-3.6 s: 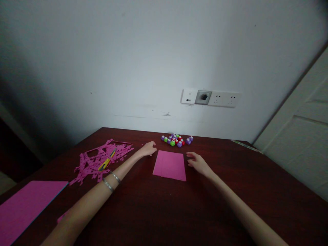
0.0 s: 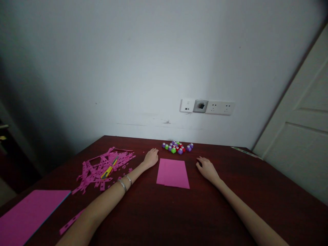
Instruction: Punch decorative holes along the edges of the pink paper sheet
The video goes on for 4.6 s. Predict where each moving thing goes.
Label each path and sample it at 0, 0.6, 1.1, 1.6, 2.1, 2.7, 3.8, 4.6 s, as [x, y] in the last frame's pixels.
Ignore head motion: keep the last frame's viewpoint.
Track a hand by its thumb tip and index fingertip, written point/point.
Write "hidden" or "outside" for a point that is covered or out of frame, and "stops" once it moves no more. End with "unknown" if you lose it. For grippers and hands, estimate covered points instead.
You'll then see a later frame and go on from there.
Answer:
left hand: [156, 154]/[158, 151] [156, 155]/[158, 151] [156, 155]/[158, 151] [149, 150]/[152, 150] [157, 146]/[157, 143] [164, 146]/[164, 145] [164, 147]/[163, 147] [168, 145]/[169, 143]

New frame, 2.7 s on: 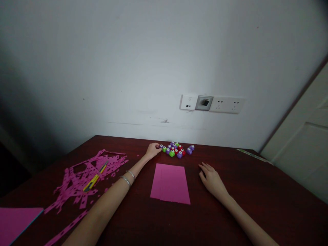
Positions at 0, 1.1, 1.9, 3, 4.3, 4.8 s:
purple craft punch: [161, 147] [160, 148] [167, 147] [182, 164] [188, 169] [188, 168]
left hand: [161, 149]/[161, 147] [161, 150]/[160, 150] [165, 151]/[166, 148] [175, 165]/[176, 166] [166, 177]/[166, 169] [166, 168]/[167, 169]
right hand: [201, 172]/[199, 165] [201, 172]/[199, 165] [201, 173]/[199, 166] [184, 168]/[183, 163] [188, 172]/[187, 168] [189, 171]/[188, 169]

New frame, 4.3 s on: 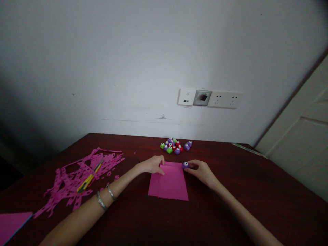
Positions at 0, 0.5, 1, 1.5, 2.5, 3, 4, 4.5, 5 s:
purple craft punch: [186, 165] [186, 165] [185, 165] [184, 167] [183, 169] stops
left hand: [164, 175]/[164, 166] [163, 166]/[165, 166] [164, 165]/[165, 165] [164, 166]/[166, 166] [164, 166]/[166, 166] [165, 166]/[167, 167] [174, 176]/[170, 169] [171, 167]/[169, 169] [180, 159]/[174, 167]
right hand: [186, 169]/[185, 165] [187, 168]/[186, 165] [185, 169]/[186, 166] [184, 170]/[185, 167] [185, 173]/[183, 168] [184, 173]/[182, 169] [188, 171]/[186, 167] [185, 169]/[185, 168] [180, 165]/[189, 172]

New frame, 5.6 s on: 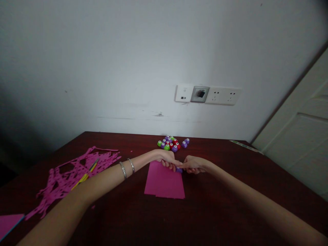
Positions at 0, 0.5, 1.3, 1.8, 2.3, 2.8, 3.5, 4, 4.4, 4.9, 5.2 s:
purple craft punch: [179, 169] [179, 169] [179, 170] [178, 169] [178, 168] [188, 165] stops
left hand: [184, 168]/[173, 172] [185, 166]/[174, 172] [179, 172]/[170, 163] [180, 194]/[170, 168] [179, 200]/[170, 169] unknown
right hand: [176, 166]/[187, 171] [173, 166]/[186, 172] [175, 166]/[186, 171] [180, 171]/[181, 167] [180, 172]/[178, 168] [191, 167]/[189, 164] [198, 157]/[196, 158] [198, 159]/[196, 161] stops

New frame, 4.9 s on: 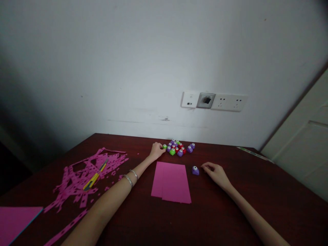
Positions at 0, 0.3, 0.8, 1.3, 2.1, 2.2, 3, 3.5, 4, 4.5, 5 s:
green craft punch: [165, 147] [164, 144] [182, 156] [185, 162] [191, 174] stops
left hand: [165, 149]/[164, 150] [164, 146]/[162, 146] [178, 160]/[180, 156] [182, 165]/[184, 162] [167, 173]/[165, 166] [168, 176]/[166, 167] [168, 178]/[166, 168] [167, 169]/[168, 168] stops
right hand: [204, 167]/[201, 169] [204, 166]/[202, 167] [188, 164]/[187, 155] [187, 167]/[187, 162] [192, 177]/[193, 175] [191, 178]/[192, 176] [192, 179]/[192, 176] [191, 178]/[192, 176] [191, 176]/[192, 173] stops

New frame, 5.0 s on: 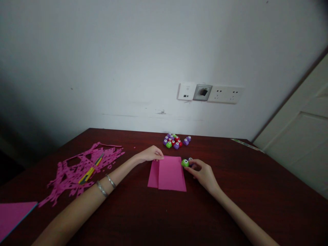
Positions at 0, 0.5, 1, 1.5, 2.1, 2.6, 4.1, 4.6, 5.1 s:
green craft punch: [185, 163] [184, 164] [182, 167] [181, 169] stops
left hand: [164, 159]/[164, 161] [164, 159]/[164, 160] [164, 159]/[164, 161] [172, 168]/[169, 154] unknown
right hand: [186, 167]/[188, 164] [185, 168]/[186, 165] [183, 170]/[183, 166] [183, 172]/[182, 168] [183, 172]/[183, 169] [184, 172]/[185, 167] [178, 167]/[187, 175] stops

